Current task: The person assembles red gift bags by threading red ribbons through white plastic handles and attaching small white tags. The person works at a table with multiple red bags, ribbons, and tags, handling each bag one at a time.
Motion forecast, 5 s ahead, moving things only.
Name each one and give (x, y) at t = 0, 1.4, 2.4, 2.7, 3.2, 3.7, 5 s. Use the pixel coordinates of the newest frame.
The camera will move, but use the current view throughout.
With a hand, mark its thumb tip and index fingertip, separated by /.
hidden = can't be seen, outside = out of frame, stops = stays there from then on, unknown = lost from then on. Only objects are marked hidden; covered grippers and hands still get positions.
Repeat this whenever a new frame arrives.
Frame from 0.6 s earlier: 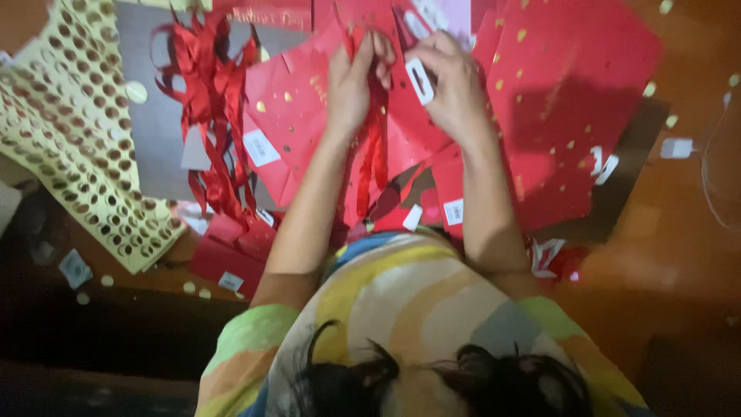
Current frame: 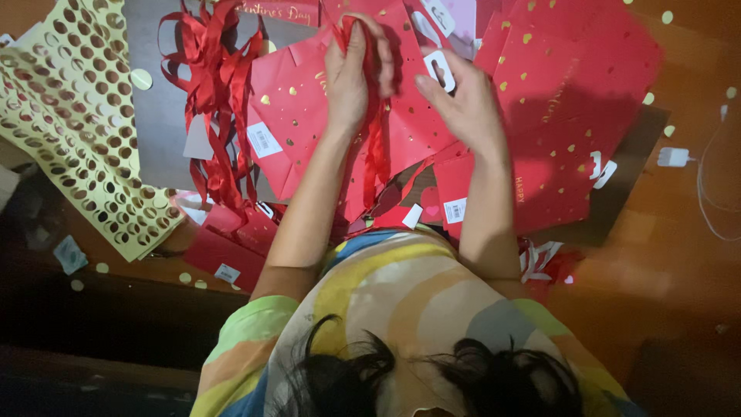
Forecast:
red gift bag with gold hearts: (345, 102) (547, 120) stops
red gift bag with gold hearts: hidden (377, 91) (361, 89) (360, 91) (362, 96) (359, 101) (356, 103)
white satin ribbon: hidden hidden hidden (411, 61) (374, 62) (382, 79) (368, 94)
left hand: (352, 28)/(377, 41) (432, 151)/(410, 72) (411, 77)/(413, 34) (405, 67)/(415, 44) (367, 64)/(358, 28) (416, 83)/(405, 60) (400, 94)/(387, 98)
right hand: (426, 74)/(423, 55) (405, 94)/(419, 49) (426, 63)/(430, 57) (418, 72)/(428, 63) (422, 71)/(431, 56) (442, 77)/(428, 75) (425, 99)/(421, 96)

